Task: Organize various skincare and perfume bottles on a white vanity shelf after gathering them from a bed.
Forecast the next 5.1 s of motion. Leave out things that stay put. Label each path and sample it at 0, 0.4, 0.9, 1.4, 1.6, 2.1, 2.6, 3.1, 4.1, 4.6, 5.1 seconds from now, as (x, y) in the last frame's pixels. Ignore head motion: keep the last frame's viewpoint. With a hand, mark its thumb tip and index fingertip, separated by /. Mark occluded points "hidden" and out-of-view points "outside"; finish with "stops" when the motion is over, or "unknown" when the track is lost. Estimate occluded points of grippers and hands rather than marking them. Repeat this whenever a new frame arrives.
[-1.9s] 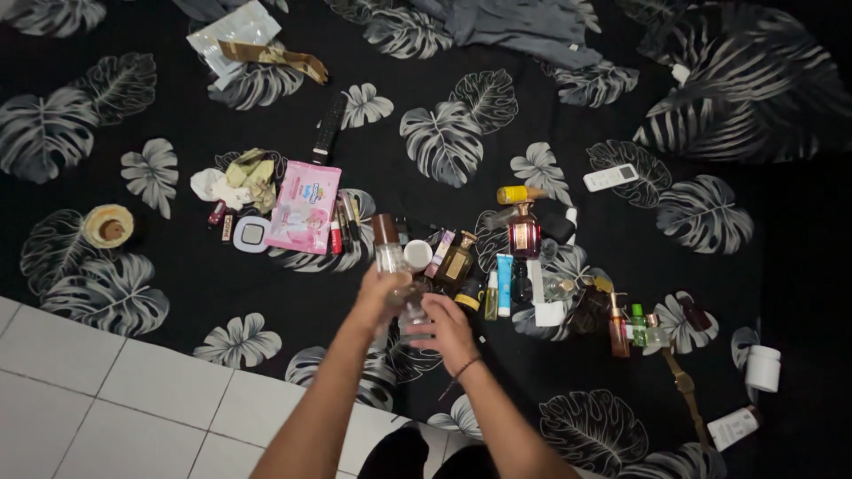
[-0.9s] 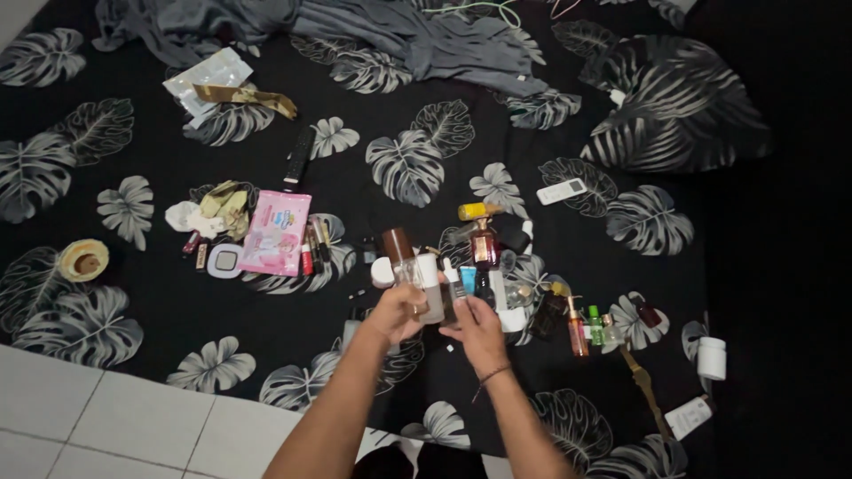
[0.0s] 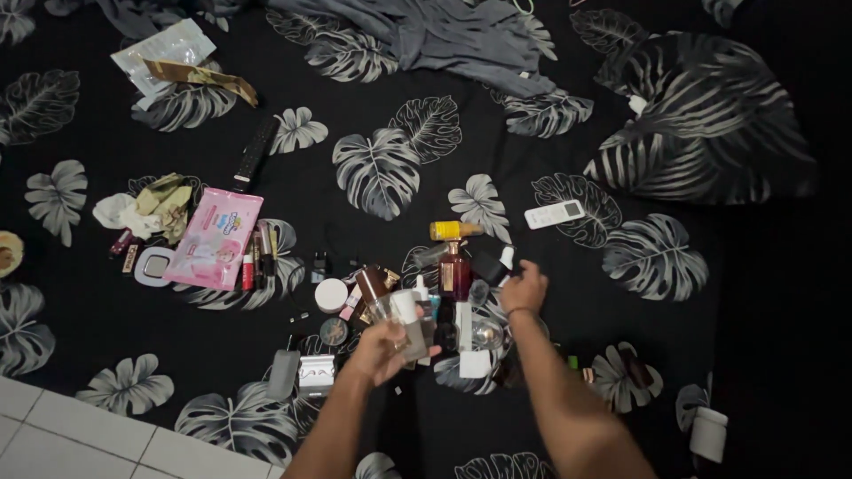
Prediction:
clear bottle with brown cap: (379, 299) (388, 297) (384, 291) (334, 289) (312, 288) (306, 286) (318, 273) (318, 270) (191, 351) outside outside
frosted bottle with white cap: (409, 325) (418, 321) (413, 314) (364, 311) (345, 308) (337, 306) (347, 294) (349, 289) (245, 359) outside outside
dark serum bottle with white dropper: (423, 301) (430, 296) (424, 289) (376, 287) (357, 284) (351, 282) (361, 268) (363, 264) (263, 327) outside outside
small white bottle with purple label: (506, 263) (509, 262) (506, 252) (407, 254) (418, 244) (417, 227) (435, 201) (435, 219) (326, 325) outside outside
slim clear glass bottle: (429, 254) (429, 254) (429, 254) hidden hidden hidden (466, 187) (457, 203) (343, 362) outside outside
yellow bottle: (453, 230) (453, 230) (453, 230) (453, 230) (453, 230) (452, 218) (432, 207) (427, 210) (312, 281) (137, 429) outside
left hand: (403, 337)/(423, 309) (411, 330)/(429, 307) (406, 321)/(424, 300) (354, 321)/(374, 296) (335, 317)/(355, 294) (326, 318)/(351, 294) (335, 304)/(360, 282) (340, 300)/(362, 278) (229, 380)/(265, 330) outside outside
right hand: (517, 276)/(523, 261) (497, 278)/(514, 261) (488, 255)/(497, 256) (398, 263)/(404, 255) (406, 250)/(421, 247) (418, 218)/(431, 247) (433, 213)/(442, 204) (442, 235)/(455, 219) (319, 317)/(297, 310) (167, 463)/(151, 452) outside

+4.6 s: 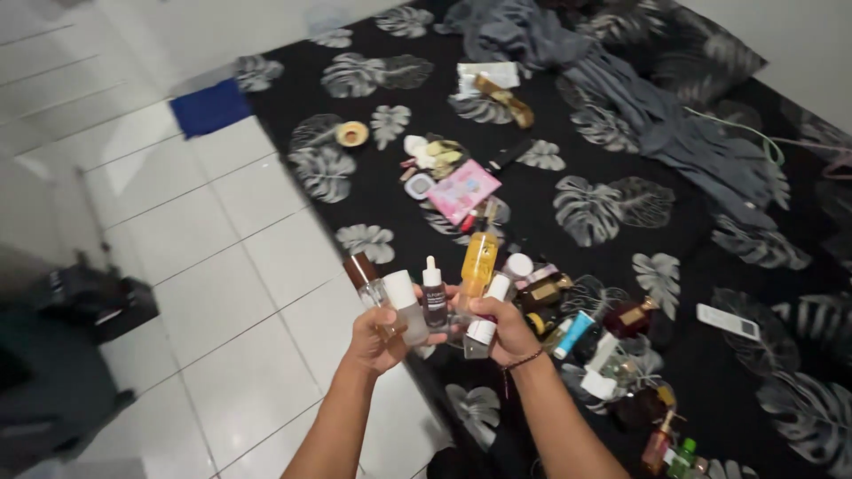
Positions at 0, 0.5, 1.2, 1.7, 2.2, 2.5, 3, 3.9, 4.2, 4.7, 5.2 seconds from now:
clear bottle with brown cap: (369, 287) (154, 362) outside outside outside outside outside outside outside outside outside
frosted bottle with white cap: (406, 307) (209, 360) outside outside outside outside outside outside outside outside hidden
dark serum bottle with white dropper: (434, 295) (175, 371) outside outside outside outside outside outside outside hidden hidden
small white bottle with purple label: (489, 310) (321, 323) (68, 358) outside outside outside outside outside outside outside outside
slim clear glass bottle: (475, 343) (272, 389) (28, 423) outside outside outside outside outside hidden hidden hidden
yellow bottle: (478, 267) (316, 277) (39, 326) outside outside outside outside outside outside outside outside
left hand: (390, 315)/(424, 289) (188, 379)/(219, 336) outside outside outside outside outside outside outside outside outside
right hand: (474, 301)/(446, 292) (302, 314)/(276, 315) (29, 361)/(28, 363) outside outside outside outside outside outside outside outside

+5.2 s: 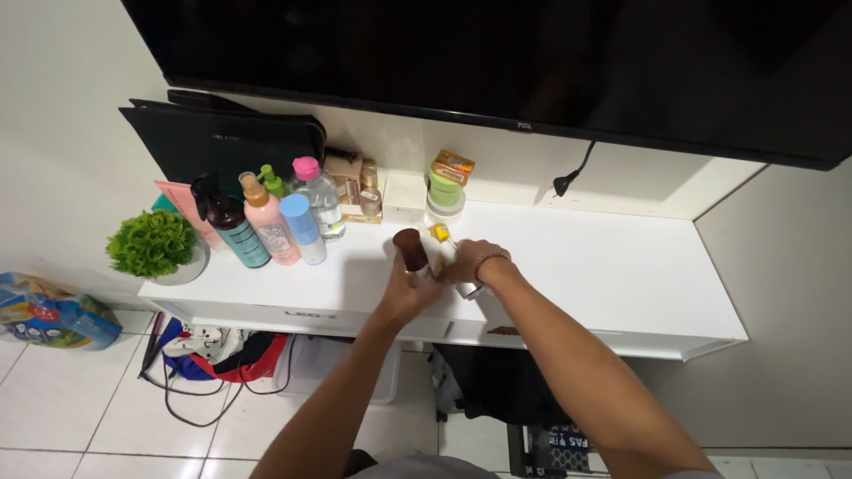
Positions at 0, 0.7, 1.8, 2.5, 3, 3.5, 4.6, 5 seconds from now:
clear bottle with brown cap: (415, 261) (418, 263) (365, 242) (369, 233) (377, 236) (376, 236) (377, 222) (377, 224)
frosted bottle with white cap: hidden hidden (385, 242) (386, 232) (390, 231) (389, 231) (390, 219) (391, 219)
small white bottle with purple label: (461, 269) (459, 264) (507, 228) (503, 204) (489, 196) (482, 188) (476, 177) (476, 177)
slim clear glass bottle: hidden hidden (521, 260) (534, 233) (510, 225) (489, 217) (511, 197) (517, 187)
left hand: (444, 281)/(430, 242) (437, 292)/(420, 244) (399, 261)/(396, 250) (401, 245)/(396, 245) (405, 259)/(400, 246) (405, 258)/(399, 247) (405, 245)/(399, 235) (405, 245)/(399, 235)
right hand: (440, 283)/(461, 270) (438, 274)/(465, 257) (487, 225)/(500, 237) (495, 198)/(505, 196) (476, 192)/(494, 180) (470, 184)/(493, 175) (516, 180)/(513, 175) (526, 180)/(531, 169)

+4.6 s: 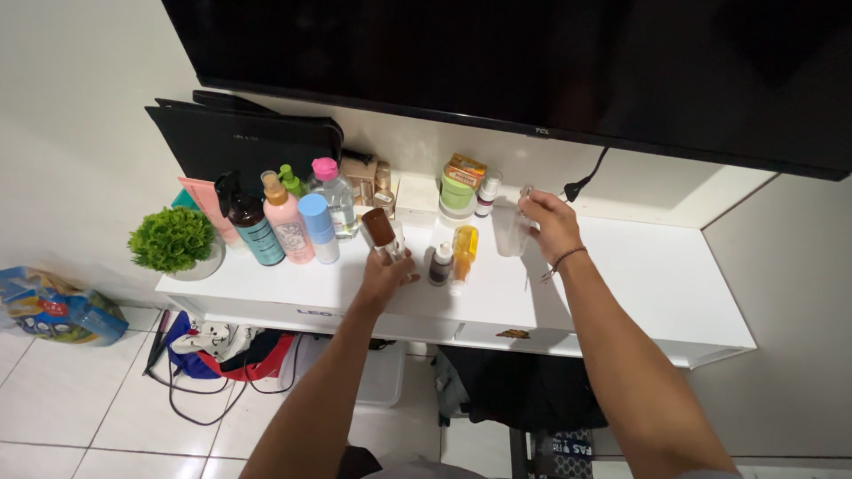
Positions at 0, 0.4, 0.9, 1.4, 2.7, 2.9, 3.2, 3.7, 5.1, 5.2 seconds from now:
clear bottle with brown cap: (385, 241) (385, 242) (385, 240) (384, 246) (383, 245) (383, 246) (382, 247) (383, 248) (365, 275) (366, 282)
frosted bottle with white cap: (398, 238) (398, 238) (398, 236) (397, 242) (396, 241) (396, 242) (395, 243) (396, 244) (380, 273) (382, 279)
slim clear glass bottle: (519, 220) (525, 209) (510, 192) (505, 200) stops
yellow bottle: (463, 251) (463, 251) (463, 251) (463, 251) (463, 251) (463, 251) (463, 251) (463, 251) (475, 273) (474, 274)
left hand: (413, 264)/(406, 254) (412, 264)/(406, 254) (412, 264)/(406, 253) (411, 269)/(403, 255) (409, 269)/(404, 258) (410, 269)/(405, 259) (409, 272)/(404, 263) (409, 272)/(403, 260) (393, 300)/(388, 281) (397, 313)/(394, 292)
right hand: (525, 202)/(522, 197) (534, 202)/(539, 191) (515, 183)/(522, 171) (507, 186)/(521, 179) (515, 191)/(528, 179) (508, 212)/(523, 199) (505, 214)/(514, 205) (500, 226)/(506, 224) (482, 254)/(483, 250) (483, 254)/(483, 252)

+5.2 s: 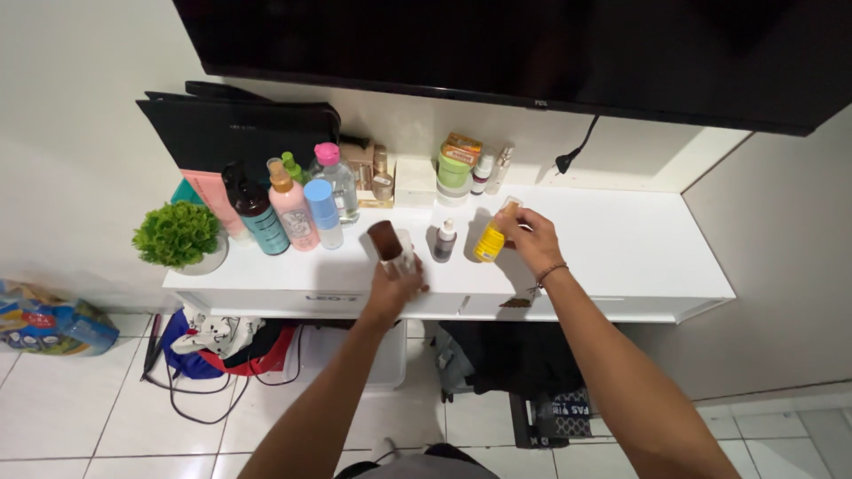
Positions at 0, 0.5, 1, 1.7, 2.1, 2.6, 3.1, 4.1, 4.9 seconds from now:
clear bottle with brown cap: (390, 253) (462, 264) (492, 260) (483, 264) (490, 261) (500, 258) (502, 242) (500, 230) (500, 237)
frosted bottle with white cap: (405, 249) (476, 260) (506, 255) (493, 261) (502, 255) (511, 253) (515, 237) (531, 222) (501, 181)
yellow bottle: (494, 236) (511, 223) (535, 198) (540, 184) (557, 174) (569, 161) (582, 134) stops
left hand: (422, 279)/(416, 261) (486, 298)/(483, 264) (519, 286)/(507, 261) (509, 289)/(495, 262) (515, 285)/(502, 255) (524, 284)/(512, 255) (527, 271)/(518, 243) (526, 253)/(522, 248) (528, 248)/(514, 251)
right hand: (500, 217)/(498, 217) (517, 211)/(523, 200) (523, 192)/(525, 178) (509, 178)/(520, 166) (526, 173)/(537, 162) (537, 171)/(549, 158) (550, 174)/(557, 166) (532, 231)/(531, 220) (497, 188)/(507, 169)

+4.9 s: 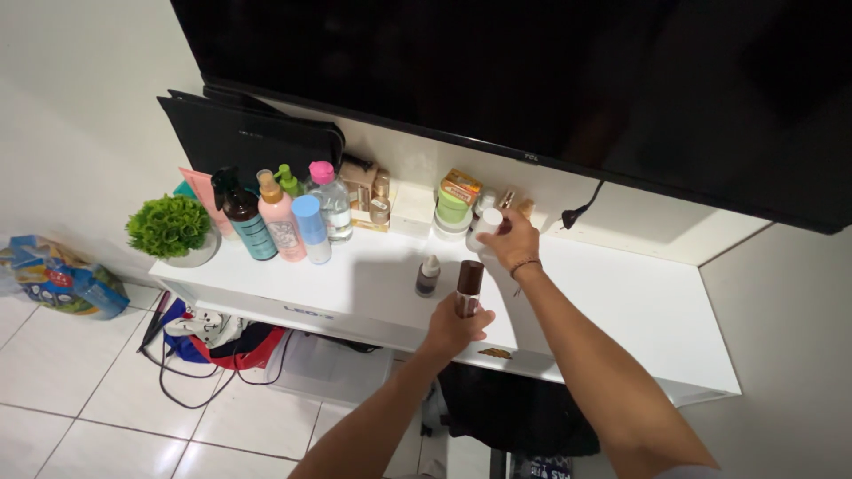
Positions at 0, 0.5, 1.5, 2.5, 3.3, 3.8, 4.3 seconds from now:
clear bottle with brown cap: (467, 293) (468, 294) (467, 295) (491, 282) (500, 226) stops
dark serum bottle with white dropper: (427, 275) (427, 275) (427, 275) (427, 275) (427, 275) (426, 270) (476, 262)
left hand: (492, 313)/(479, 310) (491, 316)/(478, 313) (491, 318)/(479, 311) (488, 313)/(476, 282) (429, 301)/(404, 270) (433, 288)/(421, 266) (480, 280)/(469, 259)
right hand: (478, 236)/(494, 217) (474, 234)/(492, 216) (487, 225)/(493, 216) (493, 260)/(494, 240) (499, 227)/(515, 201) (518, 219)/(525, 206) (484, 280)/(479, 271)

